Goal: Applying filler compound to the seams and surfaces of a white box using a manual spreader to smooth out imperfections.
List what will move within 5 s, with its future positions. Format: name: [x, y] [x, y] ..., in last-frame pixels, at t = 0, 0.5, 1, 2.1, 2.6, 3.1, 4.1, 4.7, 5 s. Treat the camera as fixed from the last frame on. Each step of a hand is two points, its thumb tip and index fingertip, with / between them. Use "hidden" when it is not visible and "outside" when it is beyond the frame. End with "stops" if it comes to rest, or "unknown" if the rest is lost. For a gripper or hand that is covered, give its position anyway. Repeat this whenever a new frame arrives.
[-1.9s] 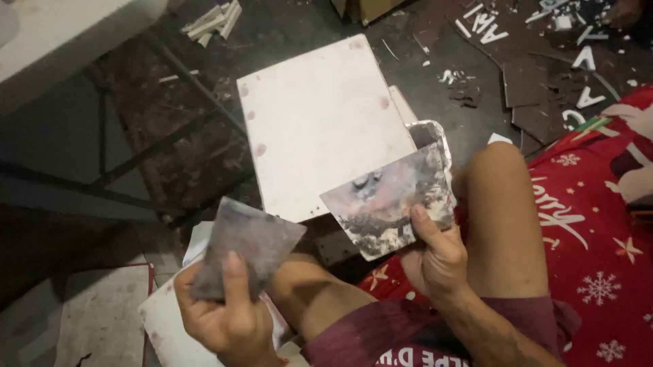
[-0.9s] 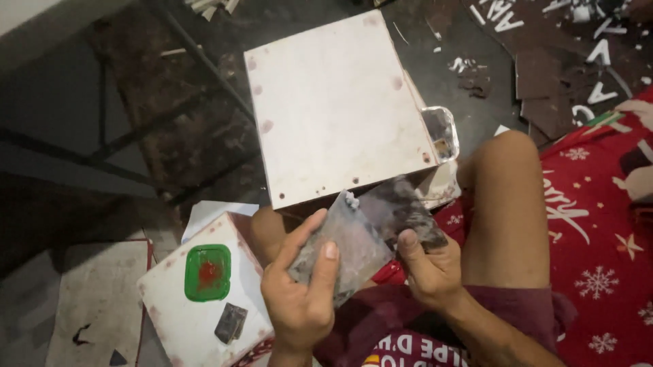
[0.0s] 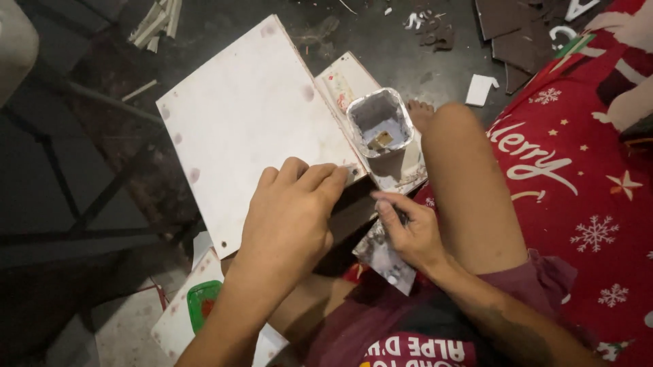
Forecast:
small gray spreader: [304, 206] [318, 197] [318, 189] [281, 216] [249, 300] [319, 305] [243, 281] [247, 222] [250, 224]
large stained putty mixing plate: [386, 253] [371, 244] [358, 239] [354, 234] [379, 257] [378, 258] [348, 258] [324, 232] [319, 235]
left hand: [321, 215]/[343, 168] [355, 219]/[350, 182] [314, 206]/[325, 182] [261, 238]/[295, 199] [264, 316]/[250, 279] [325, 318]/[326, 284] [250, 299]/[252, 257] [271, 256]/[279, 216] [238, 253]/[267, 212]
right hand: [381, 210]/[375, 196] [357, 202]/[362, 173] [354, 199]/[355, 172] [352, 194]/[354, 173] [383, 233]/[372, 220] [398, 240]/[400, 246] [347, 265]/[345, 258] [324, 237]/[332, 235] [326, 242]/[333, 241]

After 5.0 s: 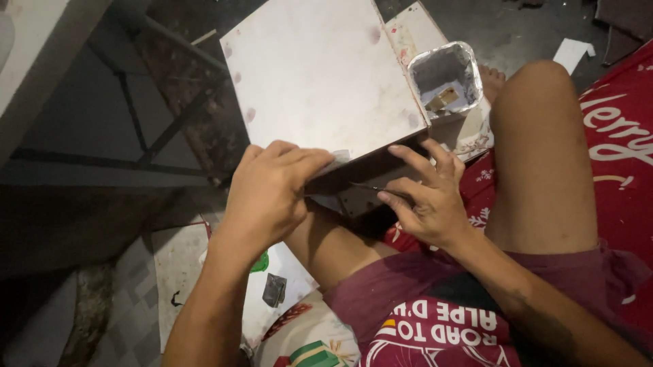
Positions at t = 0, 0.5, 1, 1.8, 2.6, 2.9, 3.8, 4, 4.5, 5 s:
small gray spreader: [311, 166] [317, 166] [252, 199] [278, 192] [273, 173] [258, 194] [260, 188] [264, 194] [253, 201] [212, 275]
large stained putty mixing plate: [375, 190] [378, 187] [390, 196] [364, 200] [361, 191] [366, 196] [364, 196] [359, 195] [358, 197] [363, 208]
left hand: [297, 194]/[330, 156] [308, 196]/[336, 164] [259, 230]/[276, 193] [275, 216]/[300, 186] [267, 203]/[293, 187] [244, 220]/[262, 181] [246, 201]/[271, 172] [249, 206]/[271, 184] [255, 229]/[273, 196] [215, 305]/[219, 262]
right hand: [382, 198]/[390, 198] [380, 193]/[388, 193] [398, 201]/[396, 194] [362, 198]/[374, 197] [365, 197]/[374, 195] [370, 203]/[378, 198] [369, 204]/[379, 201] [368, 203]/[378, 201] [365, 203]/[375, 201] [370, 216]/[378, 209]

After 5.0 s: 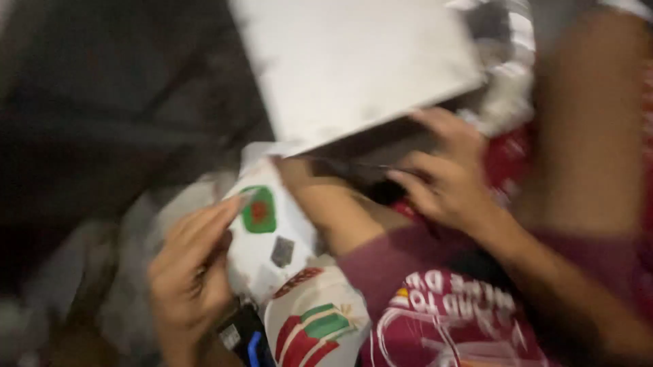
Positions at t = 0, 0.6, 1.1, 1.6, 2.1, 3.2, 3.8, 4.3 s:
small gray spreader: [227, 219] [414, 207] [334, 173] [273, 147] [379, 219] [365, 310] [394, 232] [402, 225]
large stained putty mixing plate: [388, 170] [491, 174] [615, 145] [582, 118] [539, 120] [521, 167] [492, 184] [539, 193]
left hand: [227, 252]/[237, 206] [409, 231]/[427, 196] [281, 160]/[302, 128] [300, 168]/[311, 135] [360, 224]/[344, 185] [362, 315]/[362, 284] [394, 276]/[397, 257] [392, 256]/[416, 224]
right hand: [394, 179]/[403, 173] [541, 151]/[520, 159] outside/[646, 112] outside/[633, 53] [640, 126]/[592, 82] [540, 189]/[516, 175] [530, 175]/[482, 169] [614, 176]/[587, 123]

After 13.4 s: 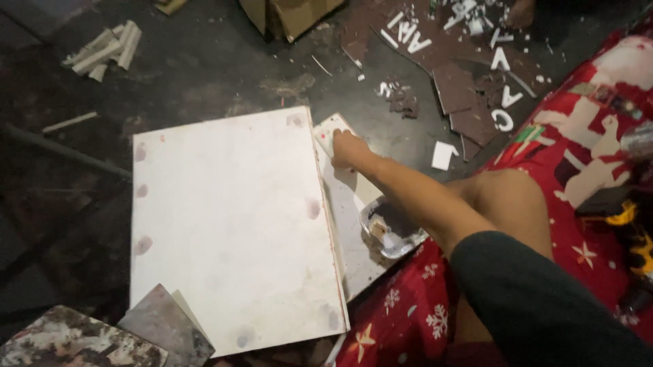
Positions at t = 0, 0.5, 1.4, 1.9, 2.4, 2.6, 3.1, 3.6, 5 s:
small gray spreader: hidden hidden [112, 196] [135, 143] [141, 133] [120, 159] [67, 358] outside outside
large stained putty mixing plate: hidden hidden outside [60, 130] [76, 126] [42, 150] outside outside outside
white box with filler spots: [235, 229] [235, 229] [265, 167] [272, 150] [271, 148] [259, 155] [252, 173] stops
white and red hardener tube: [329, 141] [343, 73] [389, 109] [413, 131] [420, 143] [447, 136] [338, 287] [330, 274] [328, 297]
right hand: [333, 161]/[340, 142] [346, 60]/[333, 68] [390, 96]/[384, 82] [423, 108]/[394, 98] [433, 121]/[391, 114] [470, 131]/[456, 103] [336, 287]/[336, 292] [330, 292]/[346, 259] outside

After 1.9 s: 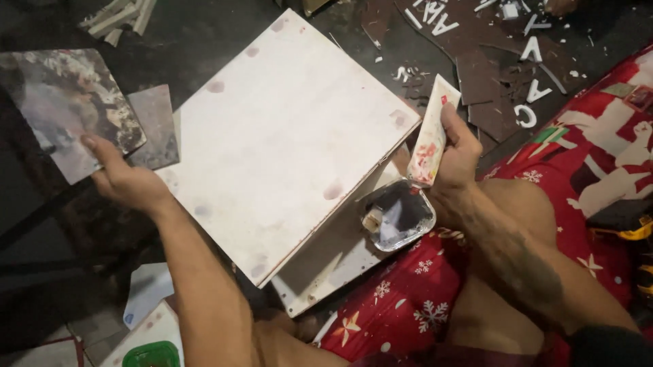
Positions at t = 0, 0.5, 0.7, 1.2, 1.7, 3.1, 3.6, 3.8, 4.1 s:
small gray spreader: [146, 127] [152, 117] [130, 146] [73, 349] outside outside hidden hidden hidden
large stained putty mixing plate: [69, 110] [87, 108] [51, 132] outside outside outside hidden hidden hidden
white box with filler spots: [286, 143] [284, 142] [273, 150] [266, 170] stops
white and red hardener tube: [433, 133] [439, 145] [470, 141] [341, 283] [334, 270] [332, 294] stops
small dark sandpaper piece: hidden hidden hidden outside outside outside outside outside [319, 341]
left hand: [87, 143]/[114, 135] [94, 126]/[114, 116] [58, 149]/[101, 153] outside outside outside unknown
right hand: [447, 110]/[416, 96] [457, 125]/[412, 113] [498, 140]/[483, 107] [339, 284]/[340, 289] [333, 289]/[351, 256] outside outside outside [313, 358]/[296, 335]

